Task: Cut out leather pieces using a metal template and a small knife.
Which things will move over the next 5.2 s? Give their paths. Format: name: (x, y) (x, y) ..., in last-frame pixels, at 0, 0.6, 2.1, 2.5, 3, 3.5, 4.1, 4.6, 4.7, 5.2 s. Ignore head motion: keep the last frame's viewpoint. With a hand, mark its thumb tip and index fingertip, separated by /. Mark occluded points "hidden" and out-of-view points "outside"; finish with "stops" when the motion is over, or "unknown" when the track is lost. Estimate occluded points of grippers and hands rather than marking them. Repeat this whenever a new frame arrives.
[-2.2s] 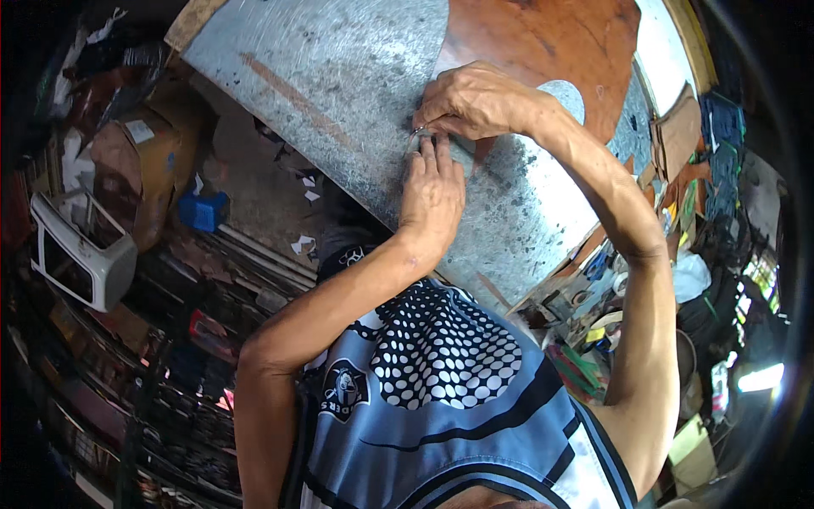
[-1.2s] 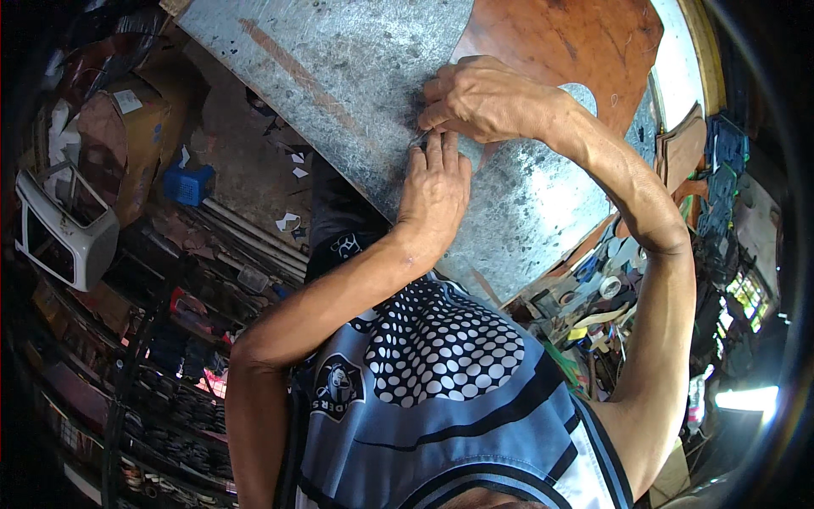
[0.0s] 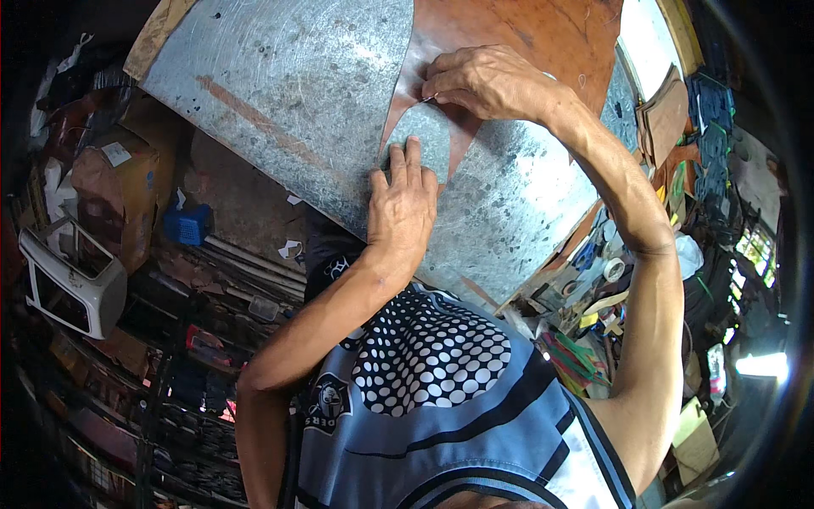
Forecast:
small knife: (426, 99) (440, 104) (450, 145) (445, 190) (448, 213) (445, 188) (448, 185) (459, 179) (465, 181) (438, 200)
left hand: (416, 191)/(416, 173) (414, 192)/(414, 170) (405, 180)/(418, 155) (405, 172)/(420, 151) (401, 177)/(417, 151) (414, 180)/(425, 148) (414, 177)/(427, 146) (410, 175)/(420, 146) (410, 175)/(421, 145) (417, 178)/(425, 142)
right hand: (442, 98)/(430, 90) (455, 108)/(442, 98) (459, 159)/(458, 145) (447, 206)/(450, 192) (452, 228)/(454, 213) (470, 197)/(458, 182) (470, 193)/(461, 178) (479, 181)/(470, 170) (483, 183)/(474, 170) (435, 213)/(442, 200)

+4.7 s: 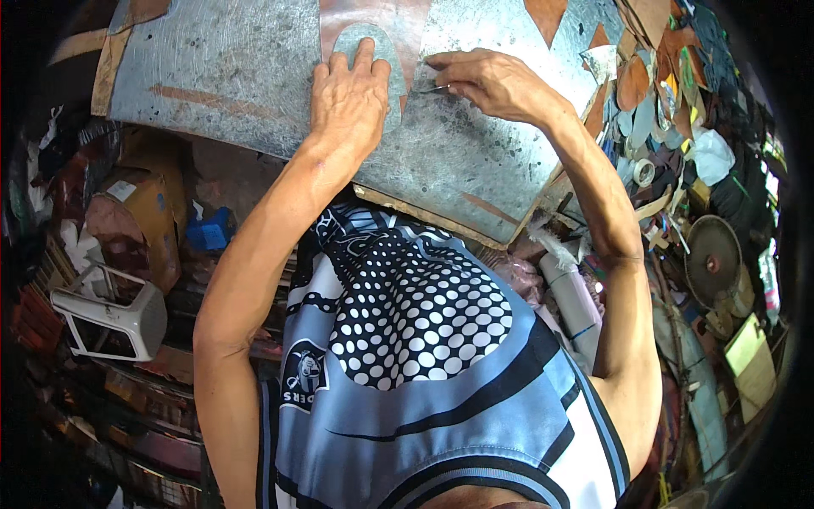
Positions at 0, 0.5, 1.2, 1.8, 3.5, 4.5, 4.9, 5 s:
small knife: (434, 89) (409, 114) (406, 123) (406, 137) (492, 201) (521, 92) (591, 129) (591, 137)
grey metal template: (371, 70) (373, 62) (371, 65) (375, 63) (489, 175) stops
small oval brown leather piece: hidden hidden hidden hidden outside (496, 49) (589, 103) (589, 112)
left hand: (376, 100)/(375, 67) (385, 101)/(379, 64) (385, 107)/(377, 59) (393, 102)/(381, 58) (375, 5)/(380, 12) (483, 6)/outside outside outside
right hand: (454, 86)/(441, 75) (410, 129)/(414, 114) (409, 136)/(412, 123) (402, 151)/(407, 145) (488, 190)/(492, 180) (515, 85)/(514, 66) (578, 125)/(575, 119) (578, 138)/(586, 135)

